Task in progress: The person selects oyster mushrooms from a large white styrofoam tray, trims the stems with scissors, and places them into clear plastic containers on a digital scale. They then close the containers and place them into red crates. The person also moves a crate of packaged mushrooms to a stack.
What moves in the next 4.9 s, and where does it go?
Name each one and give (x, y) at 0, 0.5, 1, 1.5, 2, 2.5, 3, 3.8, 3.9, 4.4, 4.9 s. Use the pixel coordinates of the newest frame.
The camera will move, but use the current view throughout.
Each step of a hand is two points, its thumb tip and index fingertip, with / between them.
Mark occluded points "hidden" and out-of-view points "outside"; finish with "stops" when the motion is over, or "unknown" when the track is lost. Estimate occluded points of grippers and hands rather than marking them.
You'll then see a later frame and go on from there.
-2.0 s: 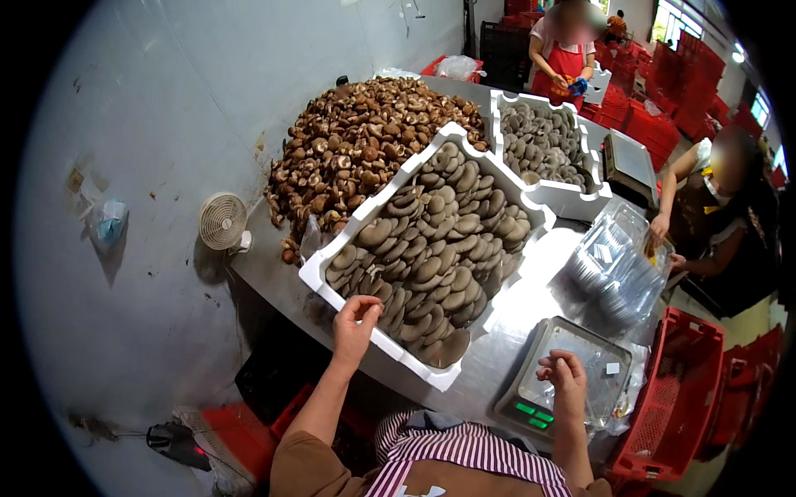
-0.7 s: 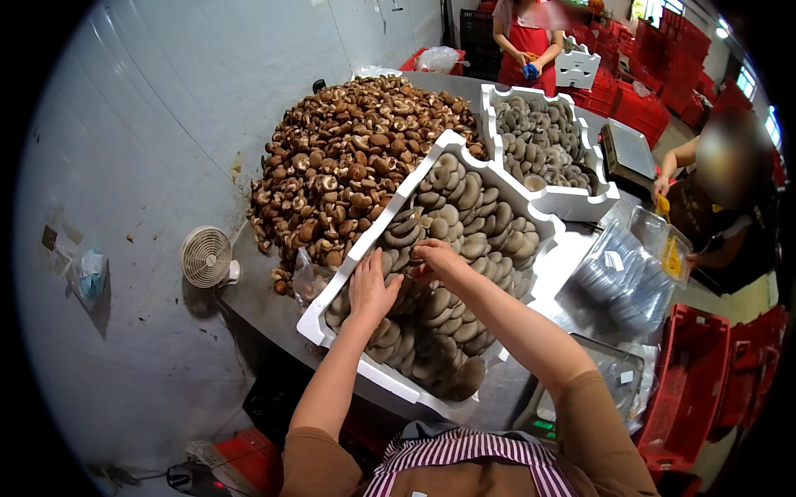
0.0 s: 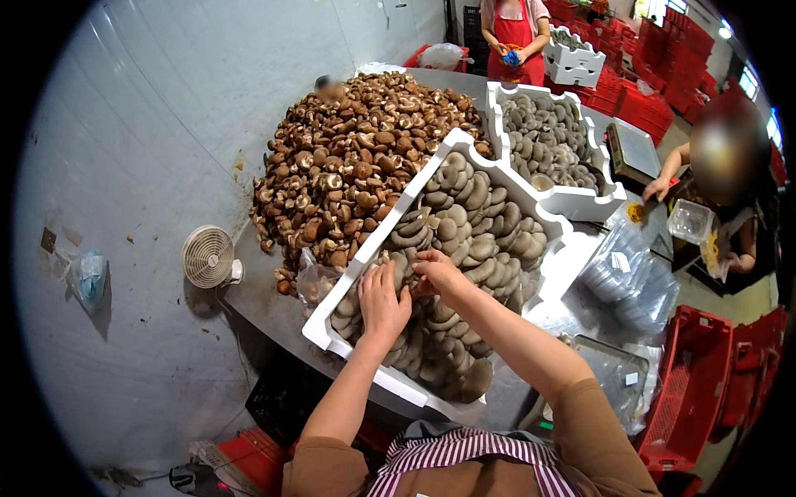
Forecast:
oyster mushroom cluster: (398, 267) (398, 267) (398, 267) (398, 267) (398, 267) (396, 283) (393, 278) (393, 277) (385, 283) (394, 275) (394, 284)
left hand: (403, 289)/(391, 262) (386, 289)/(378, 269) (406, 264)/(378, 247) (409, 252)/(376, 247) (414, 256)/(372, 240) (414, 263)/(375, 251) (407, 254)/(376, 246) (403, 257)/(375, 240) (394, 261)/(372, 248) (394, 274)/(377, 244) (382, 285)/(379, 250)
right hand: (414, 261)/(416, 255) (438, 259)/(433, 253) (441, 261)/(435, 261) (459, 270)/(449, 270) (489, 270)/(478, 270) (459, 257)/(449, 259) (435, 251)/(427, 253) (422, 234)/(411, 233) (391, 247)/(385, 240) (385, 255)/(378, 249) (389, 260)/(383, 255)

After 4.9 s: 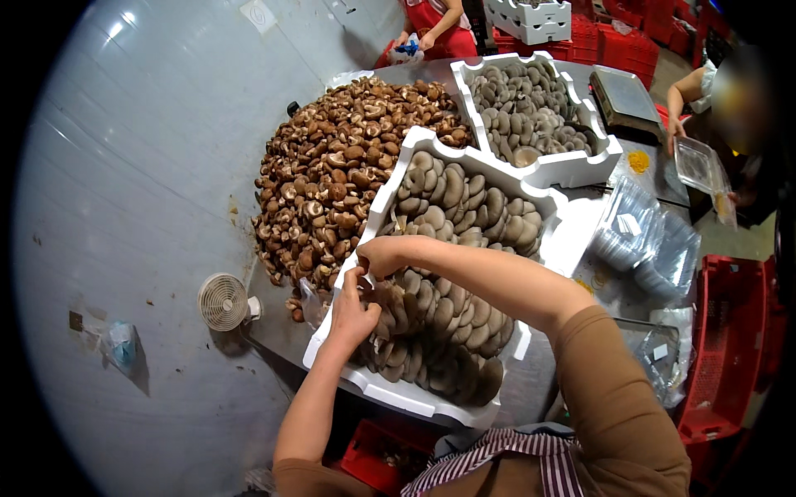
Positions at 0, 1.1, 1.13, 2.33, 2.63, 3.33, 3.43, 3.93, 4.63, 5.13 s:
oyster mushroom cluster: (388, 298) (453, 291) (460, 294) (490, 360) (511, 352) (529, 353) (526, 354) (506, 352) (475, 362) (482, 356)
red and yellow scissors: hidden hidden hidden hidden (675, 373) (678, 376) (692, 379) (581, 392) (533, 393) (532, 390)
left hand: (371, 304)/(361, 271) (424, 361)/(424, 330) (426, 362)/(427, 326) (461, 359)/(507, 342) (496, 352)/(524, 332) (512, 354)/(531, 330) (512, 356)/(534, 328) (486, 348)/(523, 332) (453, 352)/(484, 348) (470, 345)/(491, 343)
right hand: (377, 276)/(372, 271) (478, 286)/(473, 268) (486, 293)/(482, 275) (695, 389)/(699, 379) (685, 398)/(685, 394) (669, 375)/(677, 366) (685, 373)/(693, 366) (559, 409)/(581, 376) (522, 403)/(533, 379) (525, 393)/(534, 378)

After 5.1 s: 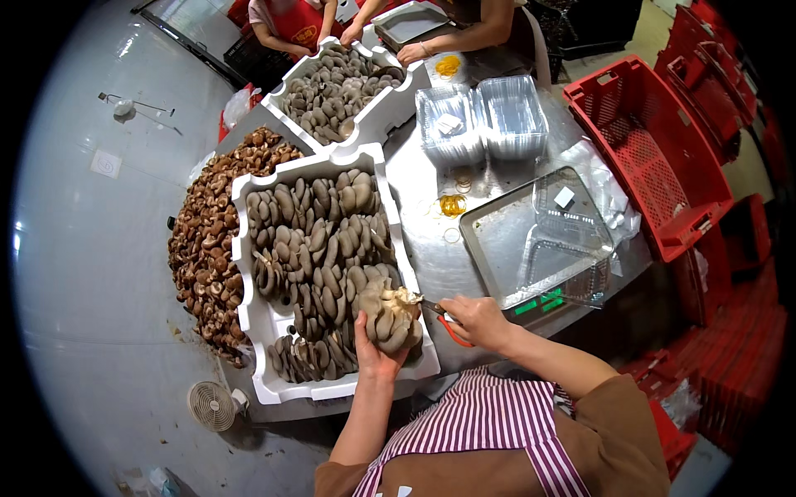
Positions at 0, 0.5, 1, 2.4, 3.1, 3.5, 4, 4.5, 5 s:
oyster mushroom cluster: (389, 314) (381, 307) (380, 306) (376, 313) (372, 328) (381, 321) (399, 320) (398, 320) (411, 323)
red and yellow scissors: (444, 314) (431, 309) (426, 304) (431, 313) (418, 319) (433, 316) (446, 319) (456, 304) (452, 319)
left hand: (359, 311)/(387, 299) (351, 311)/(372, 296) (352, 312)/(368, 293) (391, 328)/(356, 307) (396, 345)/(345, 317) (372, 337)/(360, 303) (389, 334)/(386, 302) (403, 341)/(386, 302) (402, 336)/(401, 302)
right hand: (449, 321)/(443, 303) (434, 318)/(434, 298) (432, 314)/(428, 293) (430, 330)/(432, 316) (411, 331)/(416, 311) (424, 330)/(431, 316) (436, 332)/(445, 317) (452, 315)/(458, 298) (437, 301)/(432, 304)

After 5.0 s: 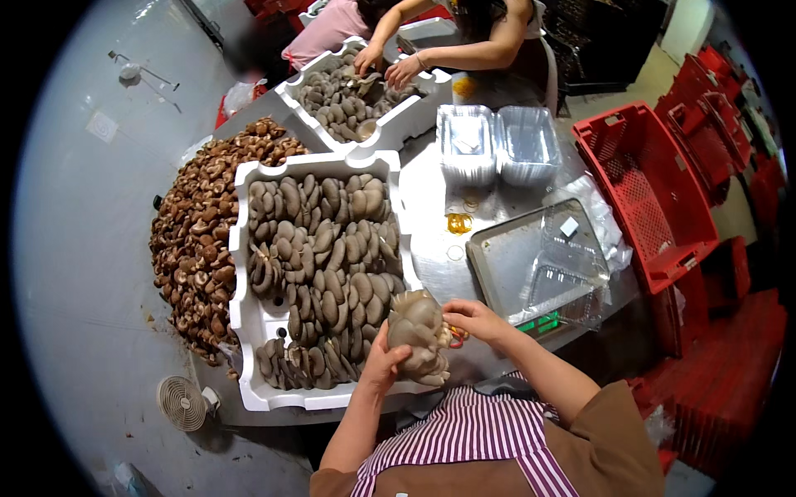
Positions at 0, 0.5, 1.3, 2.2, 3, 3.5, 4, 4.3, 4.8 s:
oyster mushroom cluster: (419, 335) (414, 324) (482, 299) (493, 295) (548, 270) (550, 276) stops
clear plastic clamshell container: (567, 267) (567, 267) (565, 262) (530, 255) (527, 233) (530, 250) stops
left hand: (412, 348)/(407, 313) (401, 332)/(406, 303) (478, 311)/(461, 277) (503, 308)/(470, 275) (548, 293)/(545, 254) (543, 304)/(537, 253) (495, 293)/(482, 271) (468, 317)/(464, 312) (516, 414)/(519, 397)
right hand: (444, 315)/(438, 317) (489, 310)/(490, 307) (587, 287)/(595, 275) (558, 259)/(555, 246) (558, 239)/(549, 235) (582, 244)/(573, 242) (607, 252)/(603, 259) (624, 260)/(625, 276) (595, 355)/(587, 355)

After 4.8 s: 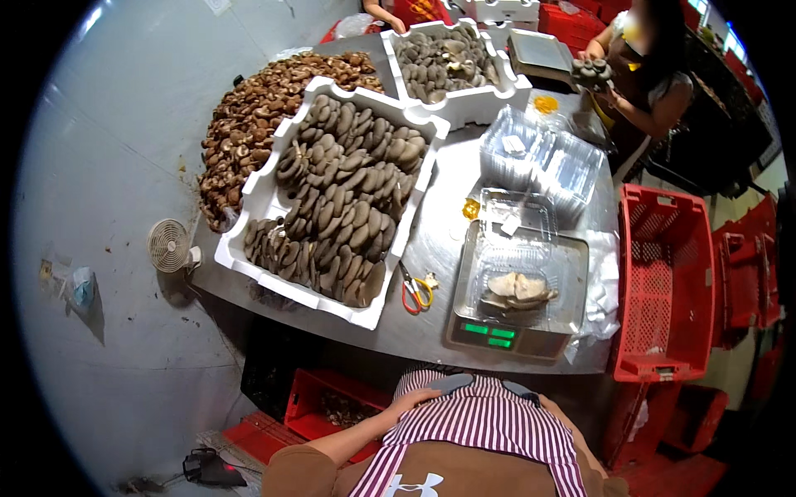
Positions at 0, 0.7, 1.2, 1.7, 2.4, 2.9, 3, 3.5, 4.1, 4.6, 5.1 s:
oyster mushroom cluster: (517, 292) (517, 292) (517, 292) (517, 292) (517, 292) (517, 292) (517, 292) (517, 292) (515, 283) (503, 275) (504, 278)
clear plastic clamshell container: (517, 261) (517, 261) (511, 261) (526, 269) (517, 283) (515, 287) (516, 286) (514, 288) (514, 282) (503, 277) (504, 280)
left hand: (428, 405)/(440, 392) (403, 388)/(399, 388) (420, 360)/(419, 358) (437, 339)/(438, 335) (469, 337)/(470, 308) (469, 340)/(472, 316) (470, 341)/(472, 318) (465, 328)/(467, 321) (465, 287)/(465, 284) (479, 236)/(482, 233) (483, 237)/(485, 233)
right hand: (531, 402)/(525, 399) (570, 350)/(568, 345) (548, 221)/(558, 214) (582, 246)/(564, 248) (562, 305)/(560, 299) (560, 308)/(560, 300) (560, 308)/(560, 300) (561, 297)/(566, 277) (562, 270)/(554, 269) (529, 322)/(533, 314) (525, 328)/(528, 320)

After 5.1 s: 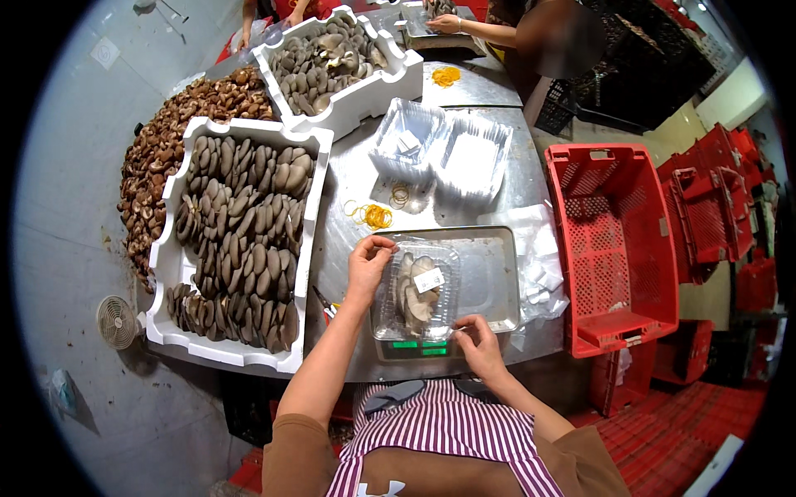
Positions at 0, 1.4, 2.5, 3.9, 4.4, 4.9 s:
left hand: (389, 249)/(390, 244) (385, 254)/(387, 251) (382, 261)/(382, 257) (385, 311)/(382, 291) (392, 319)/(389, 301) (390, 318)/(387, 301)
right hand: (457, 334)/(459, 325) (461, 339)/(460, 327) (458, 341)/(460, 327) (448, 315)/(464, 291) (453, 314)/(466, 276) (455, 314)/(465, 272)

